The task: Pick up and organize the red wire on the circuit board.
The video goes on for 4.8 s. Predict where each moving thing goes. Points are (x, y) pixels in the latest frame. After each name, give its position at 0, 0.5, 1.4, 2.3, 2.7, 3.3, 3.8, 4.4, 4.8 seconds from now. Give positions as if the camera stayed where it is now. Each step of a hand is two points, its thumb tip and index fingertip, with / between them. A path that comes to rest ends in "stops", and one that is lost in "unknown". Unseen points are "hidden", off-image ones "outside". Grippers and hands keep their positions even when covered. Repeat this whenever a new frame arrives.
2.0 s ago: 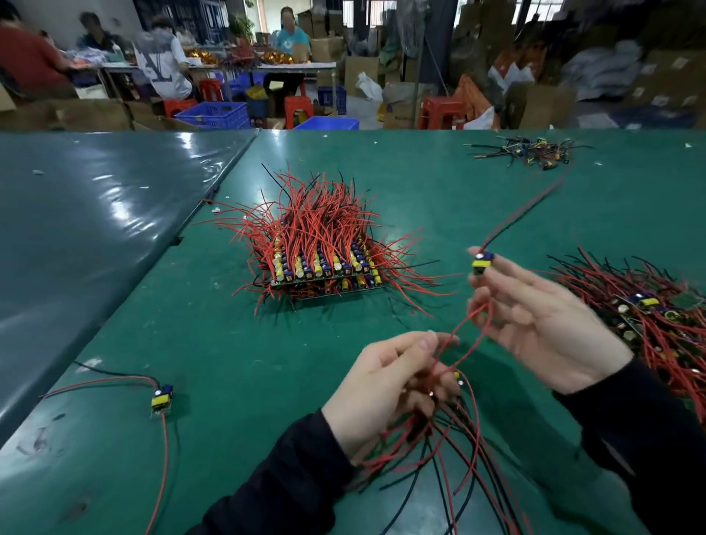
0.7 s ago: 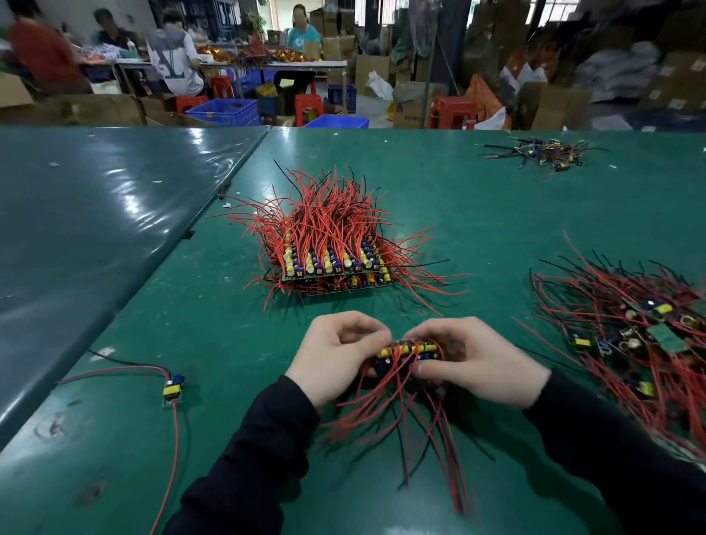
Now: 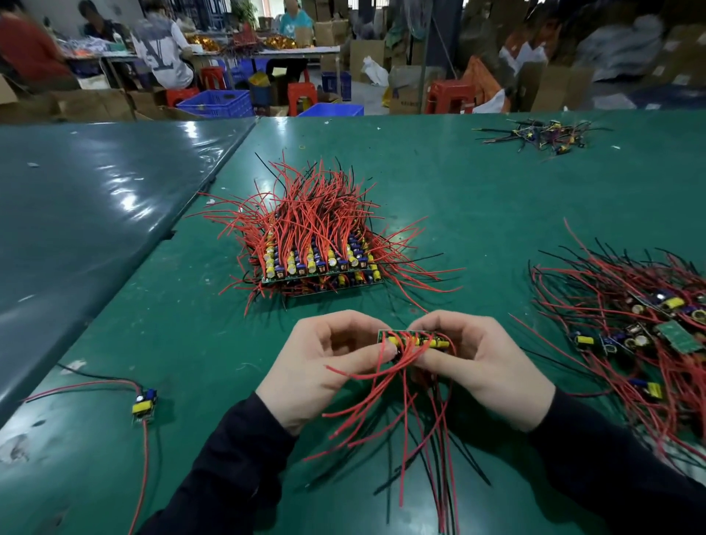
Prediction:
strip of joined circuit boards with wires: (417, 342) (430, 344) (446, 360) hidden hidden hidden hidden hidden hidden
small circuit board with red and black wires: (389, 343) (398, 344) (294, 269) (417, 346) (399, 367) (408, 362) (407, 359) (400, 379) (399, 381)
left hand: (395, 356)/(394, 341) (399, 357)/(409, 343) (300, 276)/(299, 253) (431, 359)/(437, 329) (429, 384)/(424, 379) (408, 349)/(408, 340) (392, 330)/(397, 331) (377, 325)/(394, 341) (376, 321)/(397, 334)
right hand: (410, 359)/(403, 342) (427, 362)/(418, 352) (431, 360)/(426, 350) (421, 374)/(390, 342) (411, 387)/(395, 399) (397, 370)/(398, 387) (398, 369)/(407, 381) (392, 385)/(394, 386) (388, 389)/(391, 385)

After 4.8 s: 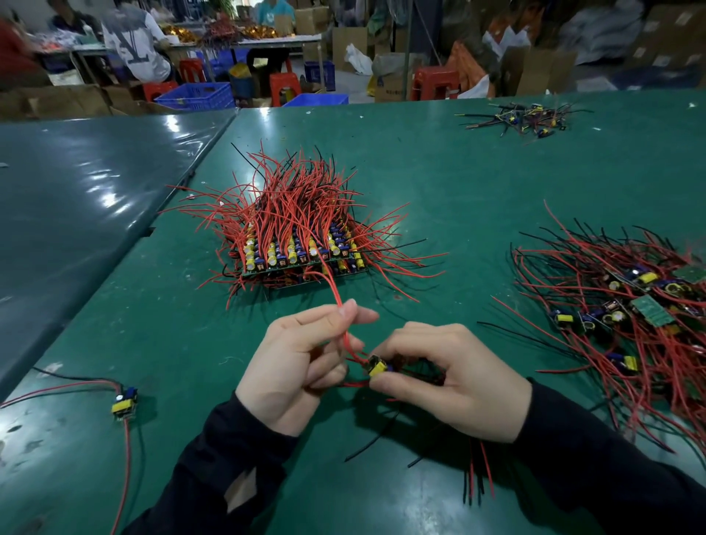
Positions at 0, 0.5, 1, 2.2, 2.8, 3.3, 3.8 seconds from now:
small circuit board with red and black wires: (378, 367) (388, 357) (388, 360) (387, 386) (402, 408) (414, 403) (425, 394)
left hand: (353, 308)/(375, 320) (362, 308)/(380, 307) (357, 305)/(380, 316) (319, 288)/(335, 282) (312, 282)/(320, 277) (327, 290)/(335, 288) (333, 294)/(345, 287)
right hand: (368, 375)/(372, 371) (376, 352)/(376, 363) (376, 351)/(380, 369) (368, 371)/(371, 393) (370, 377)/(369, 407) (379, 369)/(379, 398) (391, 354)/(389, 384)

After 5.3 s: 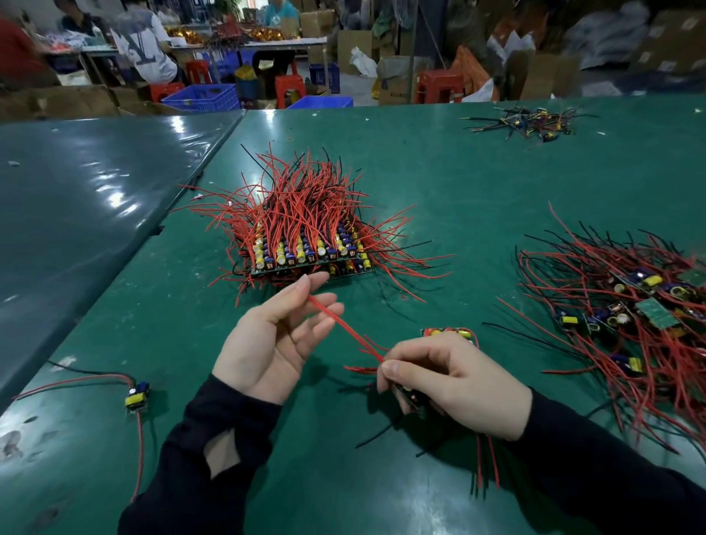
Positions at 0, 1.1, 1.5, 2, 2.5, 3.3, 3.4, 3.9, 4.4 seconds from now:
small circuit board with red and black wires: (413, 395) (424, 297) (399, 299) (388, 364) (395, 351) (407, 366) (407, 372) (401, 390) (415, 404)
left hand: (312, 283)/(332, 283) (388, 323)/(399, 309) (348, 300)/(366, 275) (371, 312)/(388, 301) (379, 314)/(388, 303) (393, 325)/(396, 318) (382, 320)/(392, 309) (379, 323)/(378, 323) (363, 322)/(359, 308)
right hand: (380, 364)/(380, 394) (441, 291)/(430, 281) (408, 330)/(403, 296) (378, 348)/(381, 342) (386, 369)/(375, 366) (385, 343)/(375, 358) (381, 346)/(384, 370) (379, 361)/(391, 390) (380, 374)/(392, 403)

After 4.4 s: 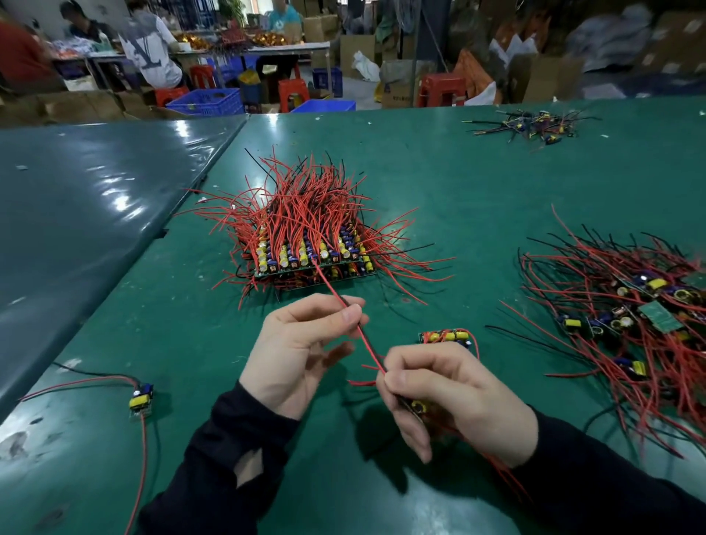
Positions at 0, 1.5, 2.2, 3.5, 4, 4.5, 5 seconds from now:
strip of joined circuit boards with wires: (446, 340) (446, 340) (446, 340) (446, 340) (446, 340) (446, 340) (415, 330)
small circuit board with red and black wires: (417, 406) (410, 431) (411, 435) (404, 366) (655, 270) (650, 274) (642, 280)
left hand: (365, 324)/(361, 310) (360, 309)/(357, 307) (335, 291)/(341, 295) (333, 290)/(352, 294) (356, 294)/(375, 308) (331, 288)/(364, 308) (379, 344)/(388, 335)
right hand: (382, 377)/(394, 405) (370, 404)/(388, 433) (369, 408)/(387, 439) (387, 382)/(373, 358) (668, 280)/(647, 268) (526, 294)/(506, 281) (413, 345)/(421, 331)

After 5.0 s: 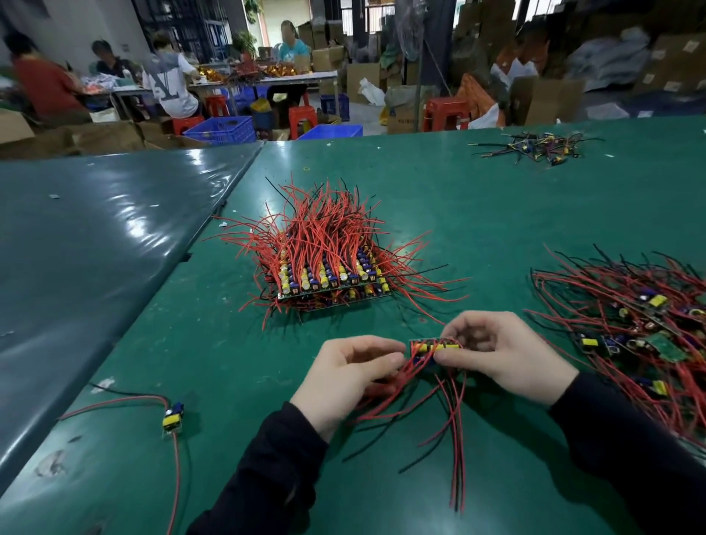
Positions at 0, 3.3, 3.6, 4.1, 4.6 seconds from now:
strip of joined circuit boards with wires: (435, 350) (427, 353) (444, 344) (448, 369) (448, 369)
small circuit board with red and black wires: (419, 349) (400, 348) (377, 328) (384, 322) (418, 343)
left hand: (400, 364)/(409, 355) (399, 354)/(413, 342) (379, 336)/(384, 335) (387, 328)/(385, 312) (418, 341)/(418, 324)
right hand: (433, 364)/(441, 350) (430, 363)/(412, 356) (447, 344)/(431, 345) (444, 350)/(435, 306) (417, 343)/(402, 359)

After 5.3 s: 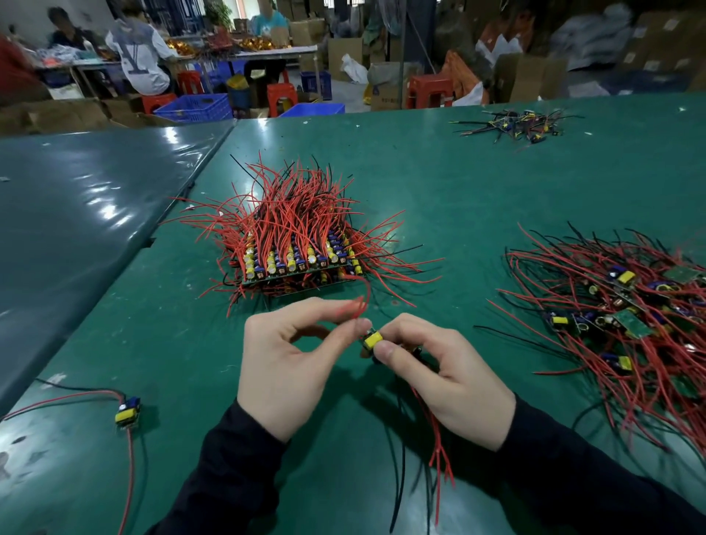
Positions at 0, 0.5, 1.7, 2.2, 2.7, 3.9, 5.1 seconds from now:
small circuit board with red and black wires: (373, 341) (366, 351) (398, 356) (410, 347) (404, 357) (411, 369) (397, 362)
left hand: (372, 319)/(366, 311) (357, 318)/(365, 303) (366, 319)/(368, 320) (375, 323)/(370, 328) (382, 333)/(373, 325) (304, 286)/(317, 305) (384, 331)/(389, 335)
right hand: (374, 347)/(365, 357) (370, 353)/(361, 365) (374, 344)/(375, 373) (387, 325)/(390, 355) (385, 335)/(384, 367) (371, 349)/(377, 380) (378, 339)/(373, 370)

